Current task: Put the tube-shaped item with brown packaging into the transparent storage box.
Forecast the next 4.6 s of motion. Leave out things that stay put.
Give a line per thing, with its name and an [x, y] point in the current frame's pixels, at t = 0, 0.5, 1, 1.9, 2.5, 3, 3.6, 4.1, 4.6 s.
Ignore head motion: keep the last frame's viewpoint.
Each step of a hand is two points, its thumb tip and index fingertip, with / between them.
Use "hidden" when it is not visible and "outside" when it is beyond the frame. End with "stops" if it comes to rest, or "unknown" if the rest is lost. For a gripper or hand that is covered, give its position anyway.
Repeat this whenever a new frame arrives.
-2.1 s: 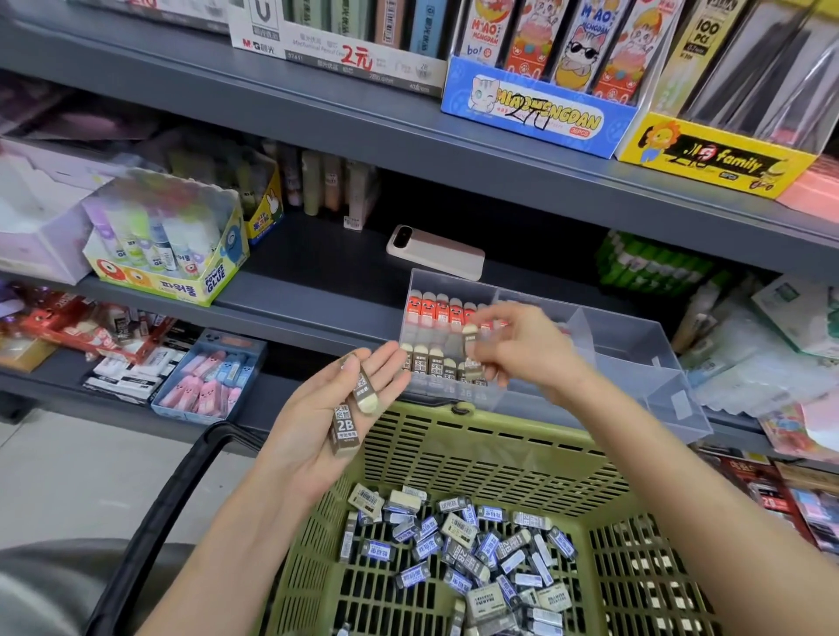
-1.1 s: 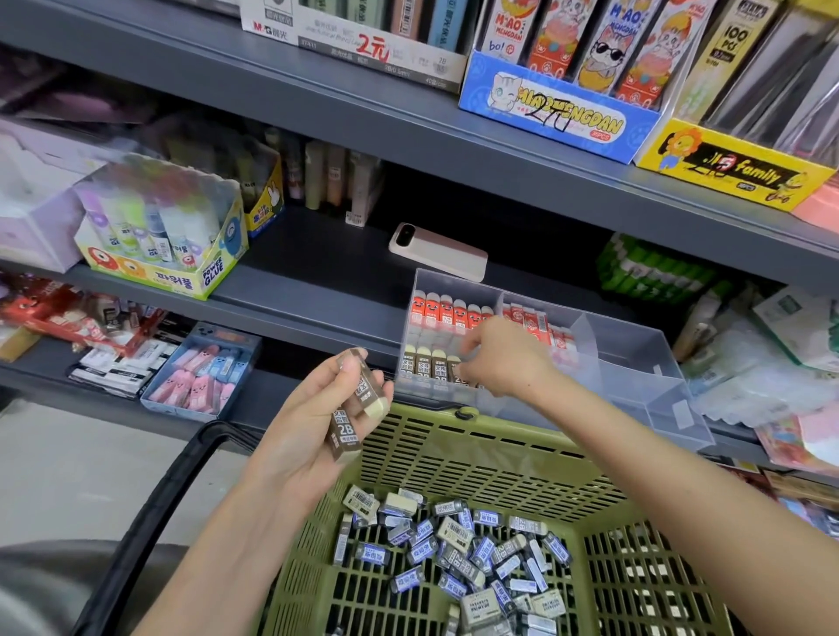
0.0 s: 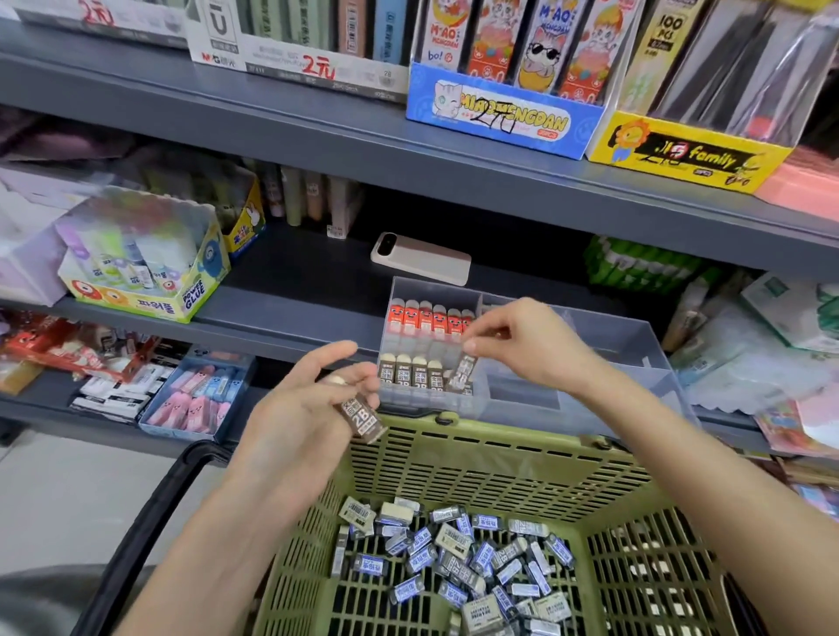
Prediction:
brown 2B stick eraser: [463, 371] [465, 379] [466, 388] hidden hidden hidden hidden hidden hidden
brown 2B stick eraser: [358, 413] [371, 379] [389, 378] [476, 349] [468, 371] [466, 387] [466, 378] stops
left hand: [355, 392]/[363, 346] [363, 364]/[366, 341] [392, 354]/[397, 331] [474, 373]/[460, 377] [469, 415]/[465, 399] [456, 404]/[454, 391] [392, 423]/[389, 408] [397, 513]/[404, 504] [461, 547]/[470, 549]
right hand: [459, 343]/[457, 344] [453, 357]/[455, 352] [429, 366]/[433, 355] [479, 323]/[478, 327] [464, 337]/[460, 334] [454, 354]/[458, 350] [496, 499]/[493, 503] [453, 579]/[461, 557] outside/[490, 620]

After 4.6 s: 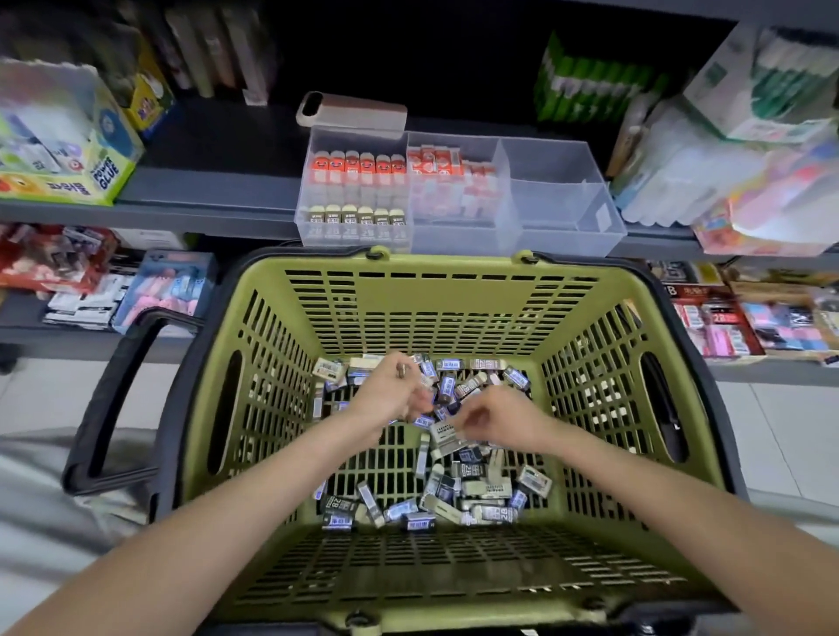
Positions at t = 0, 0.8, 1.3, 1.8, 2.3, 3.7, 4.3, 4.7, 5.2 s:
brown 2B stick eraser: hidden hidden hidden hidden [459, 354] [448, 274] [319, 169] [305, 198] [300, 204]
brown 2B stick eraser: hidden hidden hidden hidden hidden [377, 290] [215, 176] [201, 174] [200, 178]
brown 2B stick eraser: hidden hidden hidden hidden hidden [350, 358] [248, 249] [241, 252] [242, 254]
brown 2B stick eraser: hidden hidden hidden hidden hidden [374, 351] [264, 234] [256, 235] [256, 237]
left hand: [416, 374]/[423, 374] [413, 434]/[414, 418] [435, 458]/[413, 428] [429, 413]/[429, 393] [442, 366]/[425, 368] [412, 331]/[399, 325] [273, 186]/[253, 198] [266, 188]/[246, 198] [261, 192]/[248, 204]
right hand: [454, 437]/[449, 428] [486, 399]/[485, 398] [510, 400]/[503, 392] [481, 370]/[461, 364] [449, 366]/[452, 375] [449, 280]/[442, 291] [356, 182]/[348, 186] [319, 195]/[319, 195] [339, 206]/[322, 180]

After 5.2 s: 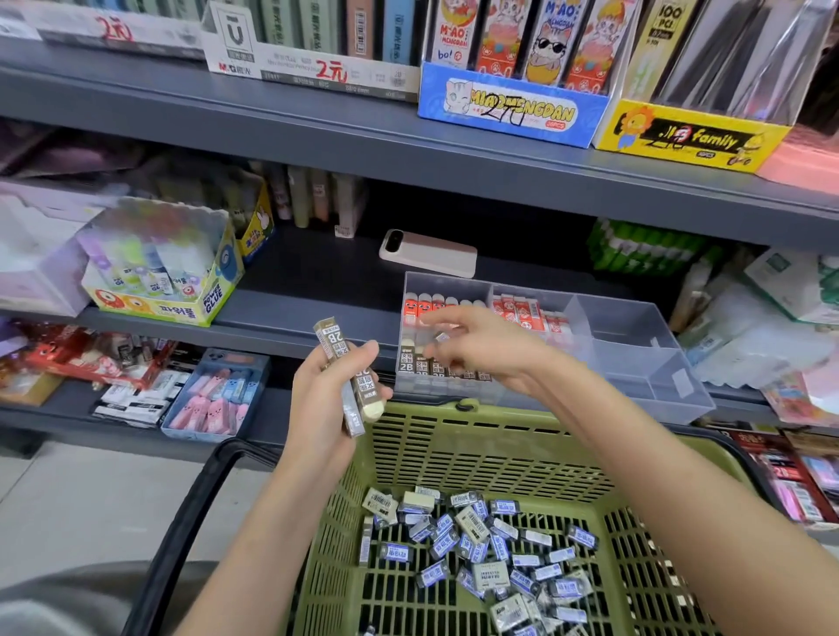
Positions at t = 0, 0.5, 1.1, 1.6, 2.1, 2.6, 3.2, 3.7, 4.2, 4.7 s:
brown 2B stick eraser: hidden [455, 348] [424, 360] stops
brown 2B stick eraser: [332, 340] [339, 343] [331, 342] [412, 314] [442, 360] stops
brown 2B stick eraser: hidden hidden hidden [320, 351] [352, 348] [367, 352] [479, 338] [456, 360] hidden hidden
brown 2B stick eraser: [351, 409] [355, 414] [358, 411] [364, 409] [355, 421] [364, 431] [355, 409] [349, 403] [351, 392] [442, 370]
brown 2B stick eraser: [367, 392] [372, 398] [370, 388] [356, 380] [341, 373] [354, 377] hidden hidden hidden [390, 373]
left hand: [380, 351]/[363, 359] [390, 357]/[370, 363] [369, 335]/[362, 356] [349, 327]/[366, 352] [385, 346]/[373, 361] [397, 352]/[396, 375] [341, 326]/[369, 359] [321, 325]/[364, 355] [304, 322]/[339, 359] [377, 323]/[397, 336]
right hand: [433, 354]/[415, 325] [432, 321]/[456, 344] [415, 339]/[421, 332] [426, 333]/[432, 342] [440, 339]/[438, 343] [399, 324]/[390, 315] [479, 347]/[486, 342] [445, 359]/[455, 352] [426, 334]/[435, 332] [434, 383]/[431, 336]

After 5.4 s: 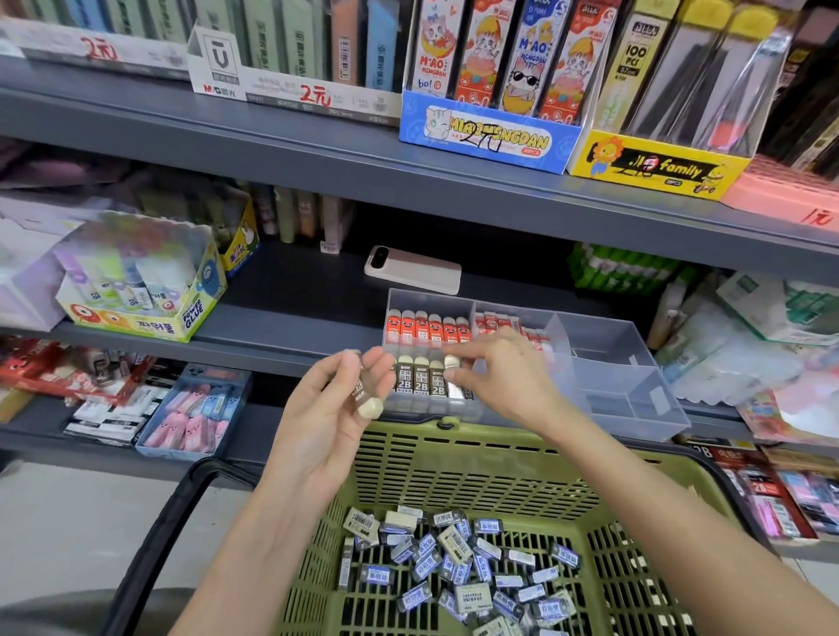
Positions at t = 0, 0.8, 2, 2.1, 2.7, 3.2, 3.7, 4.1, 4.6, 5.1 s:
brown 2B stick eraser: [363, 393] [488, 328] [470, 384] stops
bunch of brown 2B stick erasers: hidden hidden hidden hidden hidden hidden hidden hidden [490, 618] [470, 601]
left hand: [355, 358]/[364, 353] [473, 380]/[465, 362] [443, 409]/[445, 386] [423, 415]/[425, 391] [411, 581]/[412, 556] [398, 562]/[408, 537] [395, 561]/[404, 539] [398, 567]/[406, 548] [551, 604]/[512, 577] [506, 579]/[496, 568]
right hand: [443, 361]/[433, 339] [497, 321]/[493, 313] [478, 370]/[474, 355] [501, 420]/[493, 415] outside/[526, 629] outside outside outside outside/[487, 628] outside

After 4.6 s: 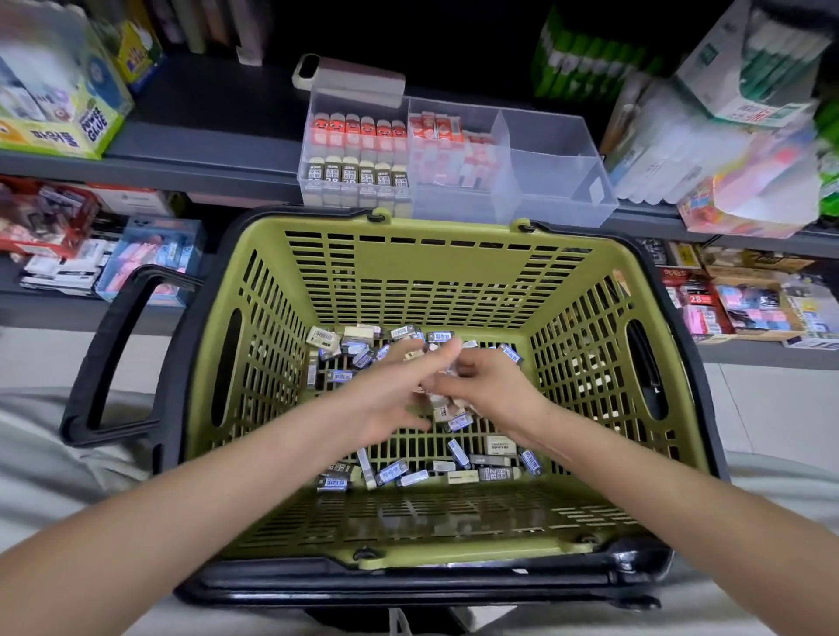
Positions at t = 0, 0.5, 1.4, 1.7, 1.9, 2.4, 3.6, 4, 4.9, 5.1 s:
bunch of brown 2B stick erasers: [422, 374] [409, 368] [404, 364] [336, 338] [281, 309] [270, 309] [241, 173] stops
brown 2B stick eraser: hidden hidden hidden hidden hidden [340, 408] [323, 148] [318, 174] [313, 167] [313, 167]
brown 2B stick eraser: hidden hidden hidden hidden hidden hidden [235, 91] [242, 92] [331, 164] [332, 167]
left hand: [467, 348]/[446, 349] [439, 349]/[433, 345] [440, 295]/[456, 340] [382, 294]/[382, 316] [288, 236]/[330, 277] [321, 281]/[316, 281] [216, 97]/[235, 122] [221, 105]/[239, 121] [219, 116]/[246, 118] [226, 119]/[245, 115]
right hand: [422, 386]/[422, 384] [484, 476]/[466, 441] [411, 336]/[406, 339] [407, 337]/[394, 329] [362, 473]/[356, 437] [342, 426]/[349, 423] [323, 146]/[329, 120] [313, 159]/[317, 149] [337, 146]/[335, 155] [334, 140]/[337, 156]

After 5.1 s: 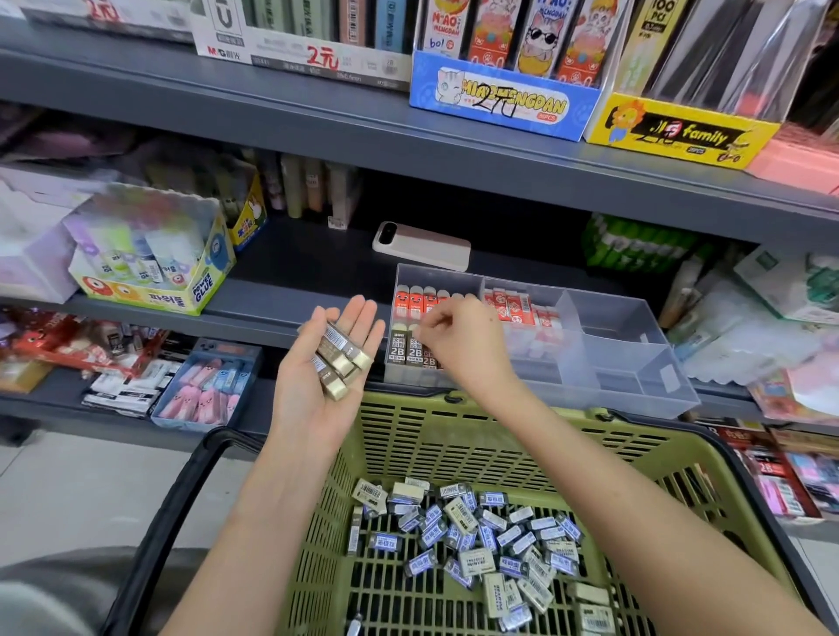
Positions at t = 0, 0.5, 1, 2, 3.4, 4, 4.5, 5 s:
bunch of brown 2B stick erasers: [337, 359] [345, 366] [362, 316] [398, 304] [467, 309] [441, 313] [452, 312] [514, 297]
brown 2B stick eraser: [346, 346] [394, 325] [434, 346] [427, 351] [427, 351] [427, 351] [427, 351] hidden
brown 2B stick eraser: hidden hidden hidden [467, 333] [465, 355] [465, 355] [465, 355] hidden
brown 2B stick eraser: hidden hidden hidden hidden [504, 324] [468, 349] [476, 357] [476, 357]
left hand: [330, 310]/[347, 306] [343, 304]/[366, 310] [375, 280]/[370, 282] [421, 275]/[430, 263] [510, 313]/[515, 302] [441, 304]/[452, 268] [450, 298]/[455, 275] [477, 321]/[488, 307]
right hand: [418, 321]/[419, 335] [425, 324]/[410, 314] [438, 321]/[438, 323] [477, 313]/[469, 309] [497, 348]/[500, 316] [463, 337]/[462, 313] [490, 319]/[475, 308] [534, 304]/[531, 299]

